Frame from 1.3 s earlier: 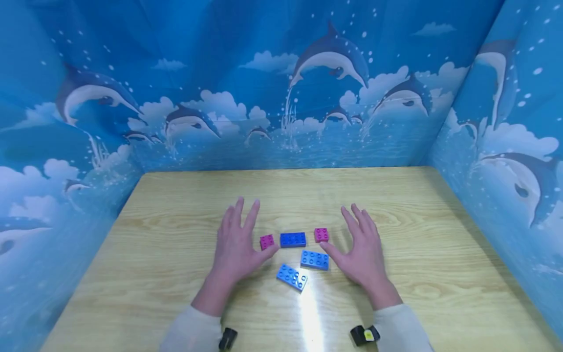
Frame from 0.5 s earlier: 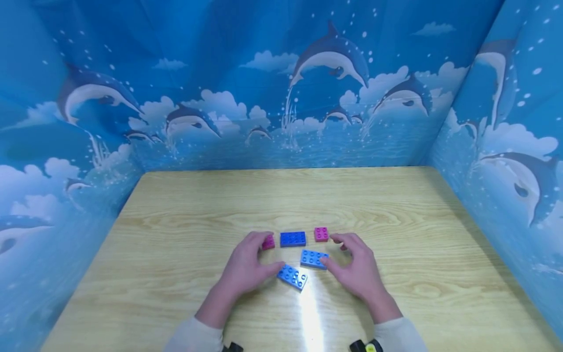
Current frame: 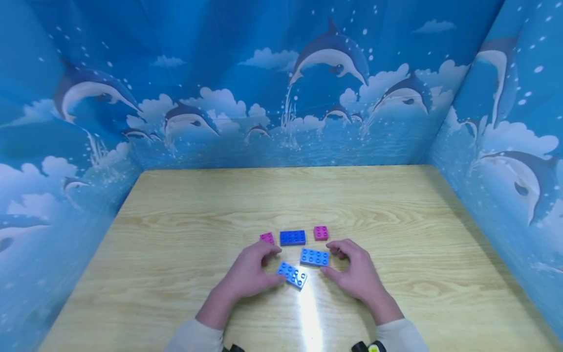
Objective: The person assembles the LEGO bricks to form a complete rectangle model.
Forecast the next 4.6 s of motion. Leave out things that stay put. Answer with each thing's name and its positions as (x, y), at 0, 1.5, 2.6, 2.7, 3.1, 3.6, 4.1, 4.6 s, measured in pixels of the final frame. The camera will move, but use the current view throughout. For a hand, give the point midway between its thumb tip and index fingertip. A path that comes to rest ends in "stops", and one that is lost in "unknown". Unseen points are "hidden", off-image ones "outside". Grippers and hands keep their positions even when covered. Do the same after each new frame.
light blue 2x4 brick: (292, 275) (287, 270) (287, 264) stops
left hand: (283, 265) (277, 270) (277, 266) (277, 266) (278, 266) (277, 260) (279, 244) (282, 237)

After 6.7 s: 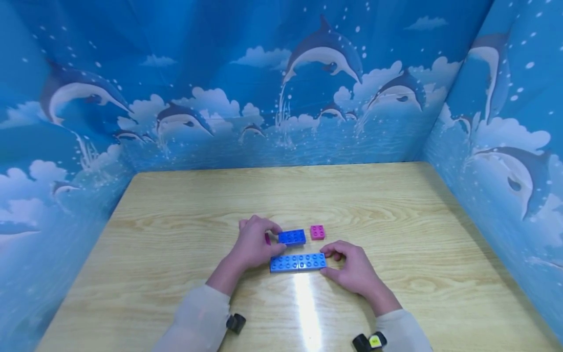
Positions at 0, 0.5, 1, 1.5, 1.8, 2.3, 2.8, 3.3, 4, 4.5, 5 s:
dark blue 2x4 brick: (292, 238) (294, 244) (296, 252) (296, 256) stops
left hand: (283, 240) (285, 245) (287, 254) (287, 258) stops

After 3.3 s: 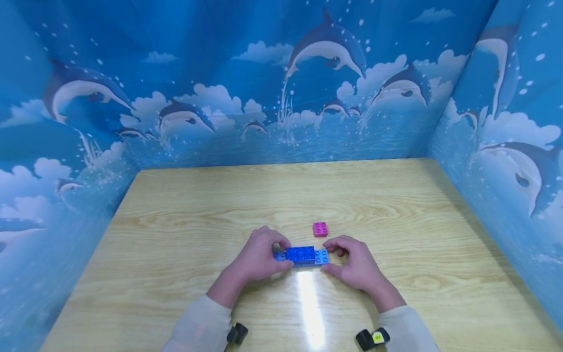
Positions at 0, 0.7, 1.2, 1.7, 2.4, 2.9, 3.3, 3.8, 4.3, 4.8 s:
right hand: (323, 258) (309, 255) (308, 256) (308, 257) (307, 259) (307, 259) (307, 259) (307, 258) (316, 243) (319, 231)

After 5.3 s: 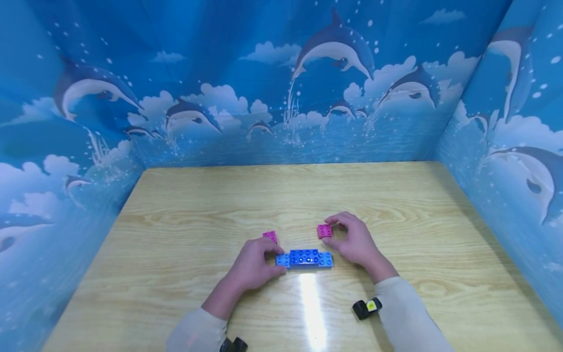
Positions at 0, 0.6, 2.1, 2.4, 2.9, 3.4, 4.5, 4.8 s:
pink 2x2 brick: (325, 232) (324, 232) (327, 239) (328, 246) (328, 254) stops
right hand: (324, 232) (323, 232) (327, 240) (327, 246) (327, 255) stops

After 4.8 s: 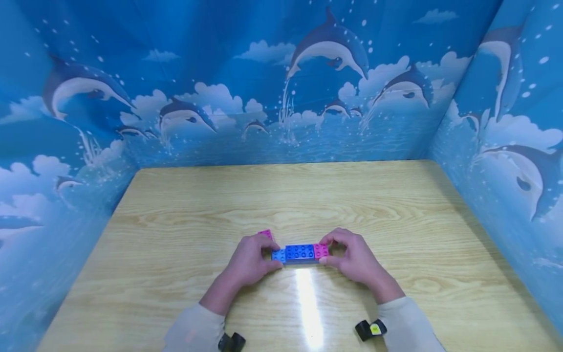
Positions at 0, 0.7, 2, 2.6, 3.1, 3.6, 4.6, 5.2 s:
pink 2x2 brick: (266, 234) (266, 234) (265, 237) (266, 237) (269, 239) (275, 245) (277, 251) (278, 251)
left hand: (281, 258) (280, 258) (266, 239) (265, 239) (269, 241) (274, 248) (278, 255) (280, 255)

